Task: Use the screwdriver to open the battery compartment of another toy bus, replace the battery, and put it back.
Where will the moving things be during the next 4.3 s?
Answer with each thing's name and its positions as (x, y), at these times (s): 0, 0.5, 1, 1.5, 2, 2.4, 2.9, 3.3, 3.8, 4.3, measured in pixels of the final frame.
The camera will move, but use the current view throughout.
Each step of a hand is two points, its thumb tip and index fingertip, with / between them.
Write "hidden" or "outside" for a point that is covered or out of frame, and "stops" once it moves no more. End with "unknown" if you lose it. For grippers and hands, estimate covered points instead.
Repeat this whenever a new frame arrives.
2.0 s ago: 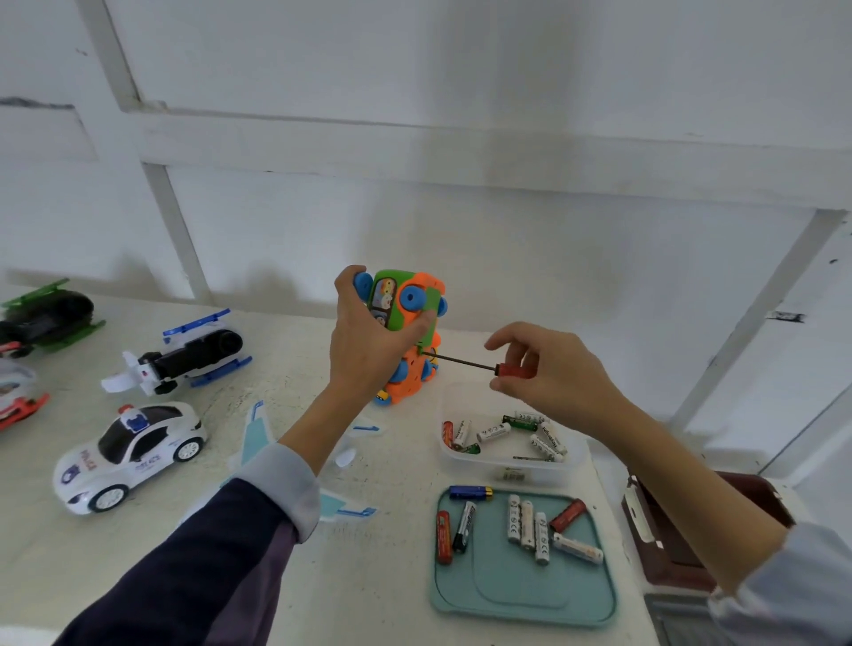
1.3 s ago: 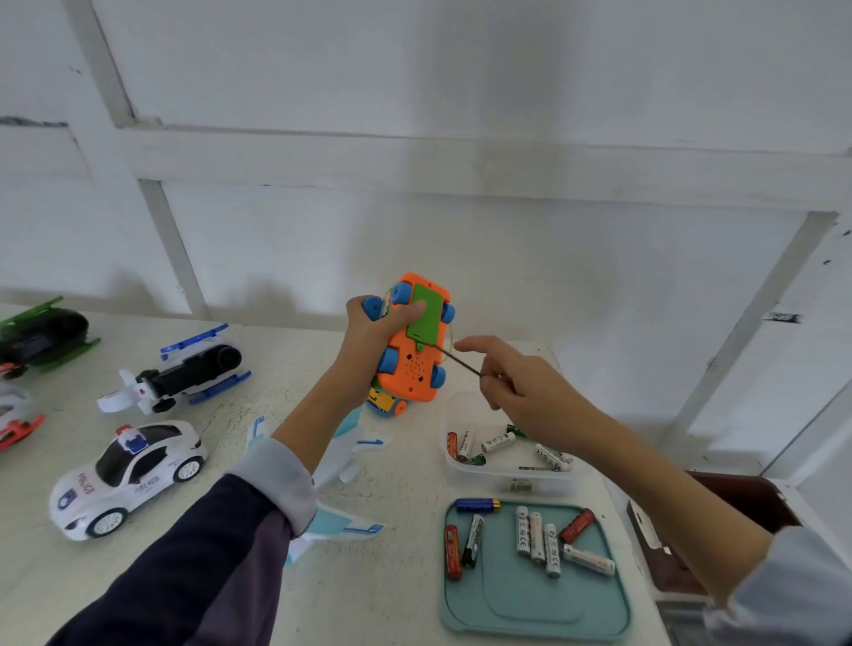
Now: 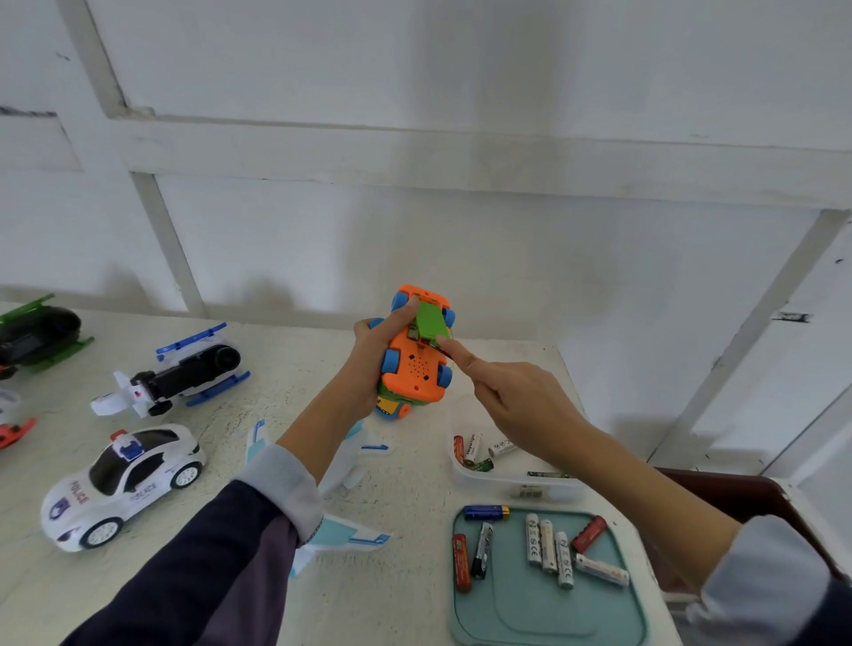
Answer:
green and orange toy bus: (415, 346) (400, 344) (348, 321) (360, 343) (430, 338) (475, 355) (499, 364) (512, 386) (518, 365) (522, 367)
red-handled screwdriver: hidden hidden hidden (443, 479) (533, 333) (571, 344) (593, 360) (612, 405) (624, 352) (616, 351)
green battery cover: (431, 321) (419, 330) (419, 403) (421, 466) stops
red battery: hidden (409, 331) (360, 300) (375, 323) (446, 320) (491, 340) (497, 383) (502, 417) (508, 459) (508, 459)
white battery: hidden (397, 323) (349, 302) (365, 325) (433, 314) (482, 331) (500, 337) (513, 341) (531, 347) (538, 350)
left hand: (424, 299)/(405, 319) (395, 304)/(376, 321) (342, 285)/(311, 301) (357, 307)/(329, 317) (431, 297)/(440, 326) (489, 302)/(465, 324) (532, 344)/(502, 305) (552, 385)/(527, 328) (541, 322)/(523, 326) (555, 325)/(524, 317)
right hand: (474, 368)/(445, 321) (474, 378)/(442, 333) (462, 415)/(417, 392) (450, 464)/(415, 455) (533, 337)/(511, 322) (571, 336)/(545, 320) (592, 349)/(601, 367) (616, 393)/(630, 412) (629, 340)/(636, 362) (623, 339)/(631, 364)

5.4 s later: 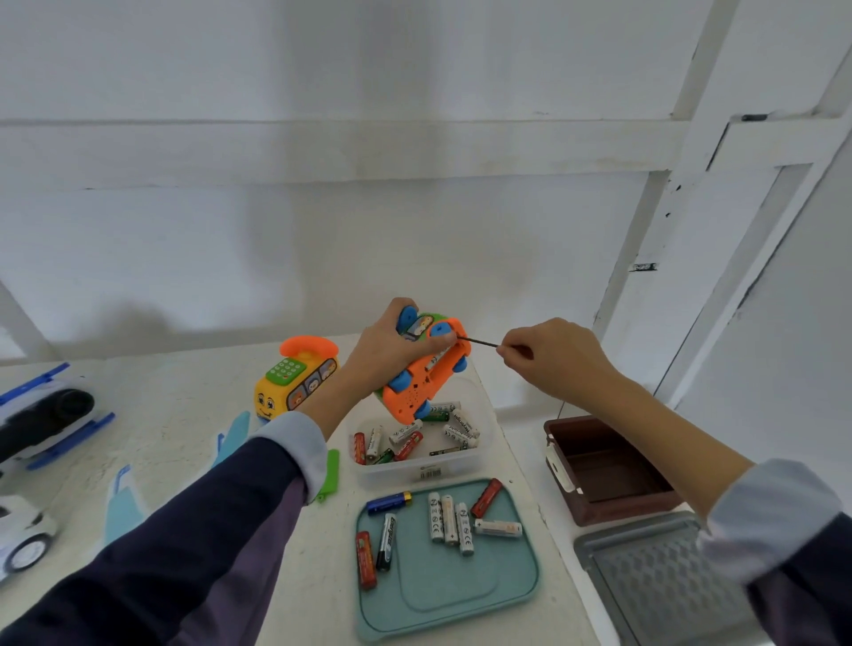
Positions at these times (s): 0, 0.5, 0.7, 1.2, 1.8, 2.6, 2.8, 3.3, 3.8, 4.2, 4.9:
green and orange toy bus: (422, 366) (424, 365) (420, 369) (416, 365) (400, 351) (229, 425) (211, 440) (225, 438) (260, 429) (303, 430) (341, 405)
red-handled screwdriver: (501, 346) (508, 375) (510, 351) (498, 347) (500, 380) (290, 553) (289, 555) (297, 560) stops
white battery: (438, 354) (438, 354) (438, 353) (436, 356) (421, 444) (421, 444) (421, 444) hidden hidden hidden hidden
red battery: (365, 559) (365, 559) (365, 559) (365, 559) (365, 559) (364, 560) (364, 560) (364, 561) (329, 485) (329, 392) (357, 383)
left hand: (451, 331)/(420, 315) (457, 368)/(438, 306) (444, 329)/(424, 316) (444, 335)/(417, 311) (428, 323)/(390, 290) (215, 373)/(205, 359) (186, 389)/(183, 369) (213, 382)/(206, 369) (240, 380)/(245, 368) (301, 367)/(298, 366) (324, 351)/(325, 345)
right hand: (502, 334)/(511, 351) (503, 362)/(512, 375) (510, 340)/(519, 356) (500, 335)/(507, 350) (493, 380)/(493, 367) (289, 556)/(300, 540) (275, 576)/(297, 551) (362, 571)/(343, 523) (324, 530)/(331, 478) (335, 381)/(322, 370) (359, 355)/(359, 340)

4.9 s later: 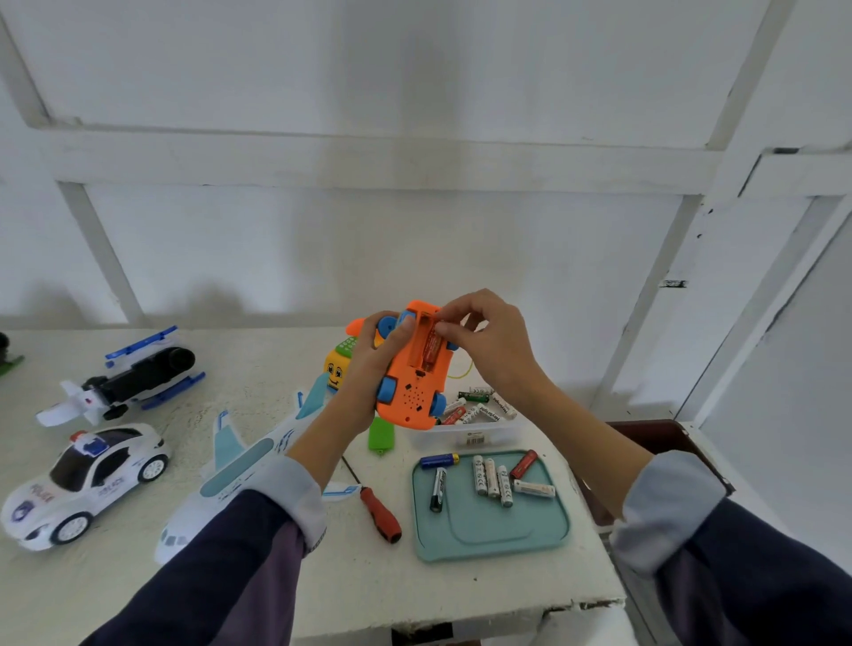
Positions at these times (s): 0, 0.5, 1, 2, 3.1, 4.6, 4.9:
green and orange toy bus: (417, 365) (424, 365) (424, 367) (380, 366) (395, 360) (361, 344) (275, 355)
red battery: (433, 346) (441, 348) (439, 350) (392, 345) hidden (374, 324) (288, 333)
black and silver battery: (438, 489) (438, 489) (438, 489) (416, 487) (398, 330) (360, 321) (270, 333)
left hand: (409, 319)/(406, 317) (423, 320)/(418, 308) (421, 323)/(412, 316) (376, 319)/(368, 326) (385, 321)/(385, 321) (360, 294)/(347, 298) (262, 303)/(253, 310)
right hand: (435, 325)/(438, 312) (443, 332)/(430, 315) (442, 326)/(444, 316) (419, 484)/(411, 478) (397, 349)/(396, 341) (414, 287)/(403, 297) (385, 405)/(389, 412)

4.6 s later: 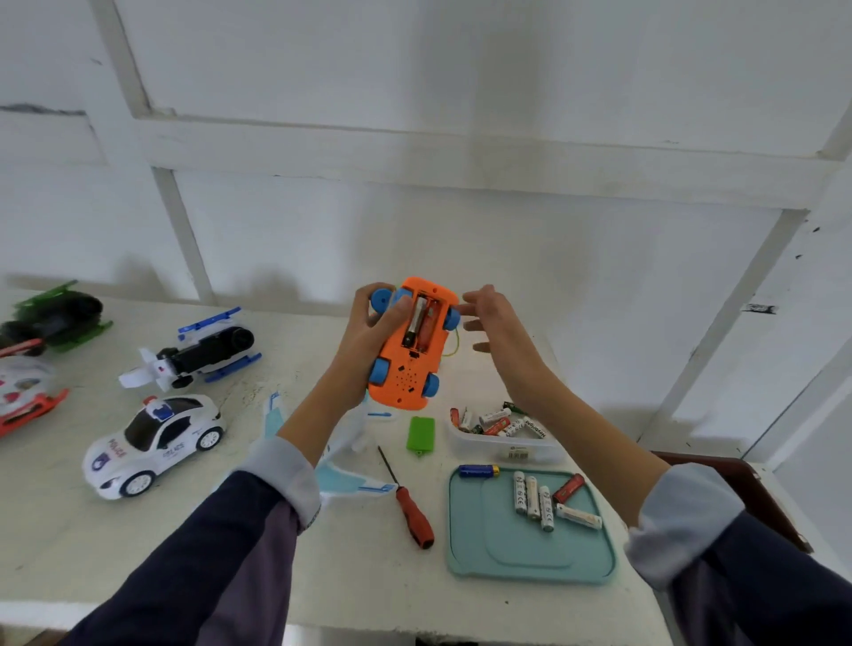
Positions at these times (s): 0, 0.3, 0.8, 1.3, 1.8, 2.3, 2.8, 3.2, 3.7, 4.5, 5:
green and orange toy bus: (413, 344) (328, 346) (313, 376) (327, 372) (382, 363) (400, 365) (404, 365) (405, 362) (406, 361) (415, 366) (409, 359)
green battery cover: (421, 434) (421, 434) (420, 431) (420, 428) (400, 341) (405, 339) (407, 341) (408, 337) (408, 337) (419, 341) (412, 333)
red battery: (427, 325) (342, 326) (327, 357) (341, 350) (388, 345) hidden hidden hidden hidden hidden hidden
black and silver battery: (414, 321) (323, 324) (308, 354) (322, 349) (373, 340) hidden hidden hidden hidden hidden hidden
left hand: (417, 294)/(402, 296) (321, 295)/(312, 300) (308, 326)/(297, 328) (313, 332)/(312, 326) (362, 325)/(363, 330) (383, 319)/(381, 327) (385, 317)/(383, 326) (386, 328)/(383, 322) (386, 325)/(380, 321) (416, 343)/(392, 326) (404, 335)/(385, 324)
right hand: (472, 291)/(458, 300) (429, 406)/(432, 415) (414, 434)/(415, 426) (412, 429)/(430, 425) (410, 348)/(418, 338) (415, 343)/(423, 340) (418, 340)/(425, 341) (416, 338)/(423, 342) (422, 337)/(425, 341) (424, 333)/(438, 340) (404, 358)/(430, 347)

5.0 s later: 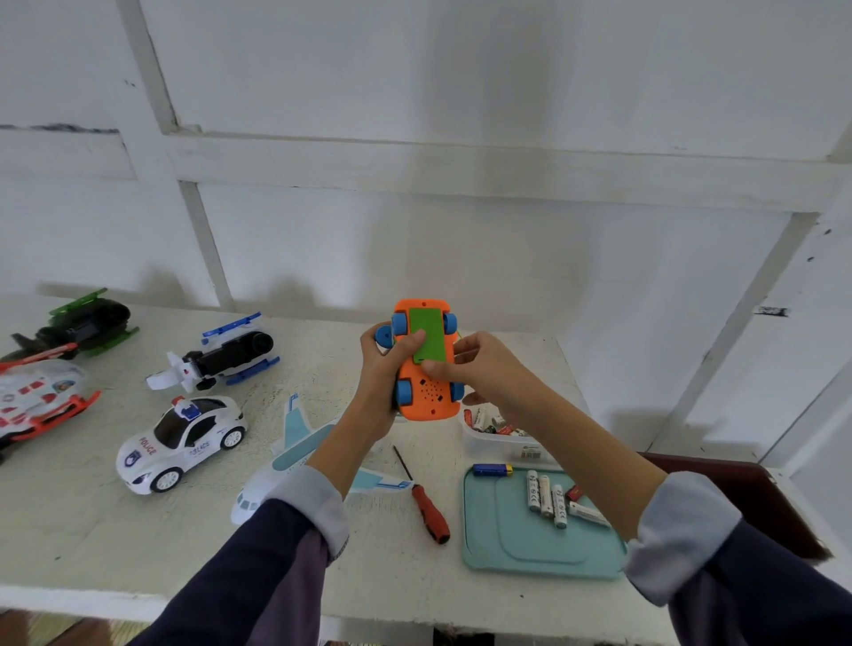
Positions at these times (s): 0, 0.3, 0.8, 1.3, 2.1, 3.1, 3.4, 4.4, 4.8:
green and orange toy bus: (425, 360) (425, 364) (365, 336) (354, 353) (369, 339) (387, 340) (390, 341) (392, 338) (397, 335)
red-handled screwdriver: (417, 490) (417, 490) (417, 490) (414, 493) (463, 350) (473, 355) (476, 356) (480, 345) (484, 345)
green battery cover: (427, 334) (427, 338) (368, 315) (360, 332) (374, 318) (394, 320) (400, 322) (411, 323) (416, 319)
left hand: (419, 336)/(400, 326) (420, 344)/(401, 332) (368, 316)/(336, 310) (352, 334)/(323, 323) (367, 320)/(337, 310) (388, 320)/(355, 305) (394, 325)/(357, 306) (415, 322)/(363, 296) (419, 318)/(367, 293)
right hand: (421, 358)/(444, 347) (420, 364)/(438, 350) (443, 373)/(447, 390) (402, 530)/(440, 505) (477, 358)/(466, 351) (488, 363)/(476, 355) (490, 361)/(478, 354) (499, 333)/(518, 305) (501, 326)/(520, 304)

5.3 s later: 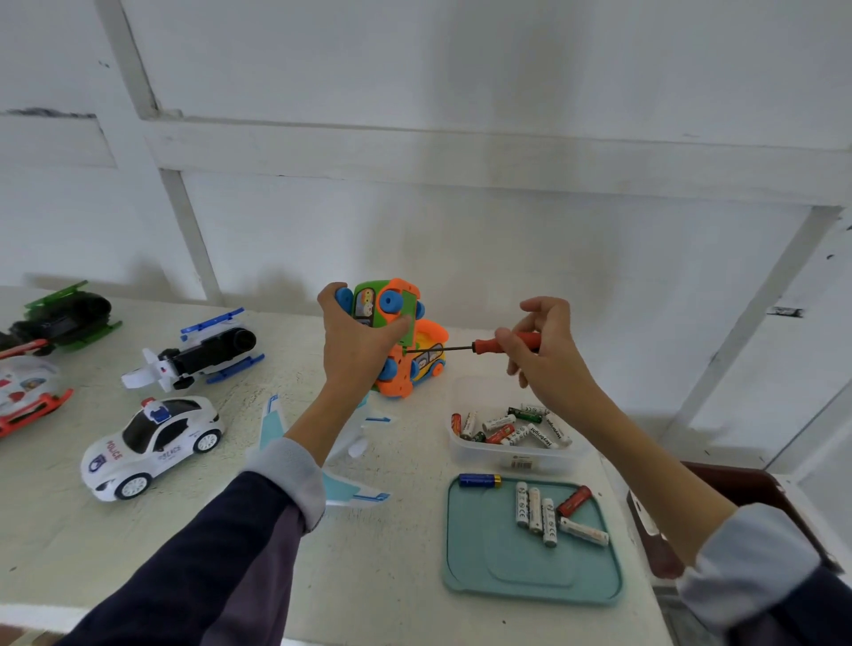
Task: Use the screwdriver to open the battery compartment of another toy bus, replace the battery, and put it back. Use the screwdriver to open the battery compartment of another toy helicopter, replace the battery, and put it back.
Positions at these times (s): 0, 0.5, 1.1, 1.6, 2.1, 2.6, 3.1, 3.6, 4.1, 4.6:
green and orange toy bus: (387, 336) (398, 333) (327, 307) (318, 330) (319, 351) (323, 363) stops
red-handled screwdriver: (479, 346) (493, 340) (446, 326) (396, 322) (394, 338) (381, 325) (301, 300) (283, 315) (324, 309) (392, 322)
green battery cover: (407, 320) (419, 315) (347, 297) hidden hidden hidden hidden hidden hidden hidden
white and black toy helicopter with blue skids: (201, 356) (201, 356) (201, 356) (201, 356) (201, 356) (201, 356) (205, 357) (209, 344) (278, 261) (338, 267)
left hand: (408, 319)/(358, 292) (422, 316)/(370, 292) (349, 290)/(294, 264) (335, 343)/(321, 289) (348, 350)/(343, 314) (323, 311)/(311, 269) (226, 342)/(202, 315) (231, 337)/(224, 311) (285, 252)/(290, 256) (342, 254)/(347, 251)
right hand: (497, 328)/(521, 302) (513, 324)/(527, 305) (469, 304)/(467, 322) (416, 314)/(406, 328) (412, 327)/(405, 342) (400, 316)/(391, 336) (313, 300)/(304, 315) (288, 322)/(286, 327) (330, 311)/(327, 312) (403, 328)/(396, 327)

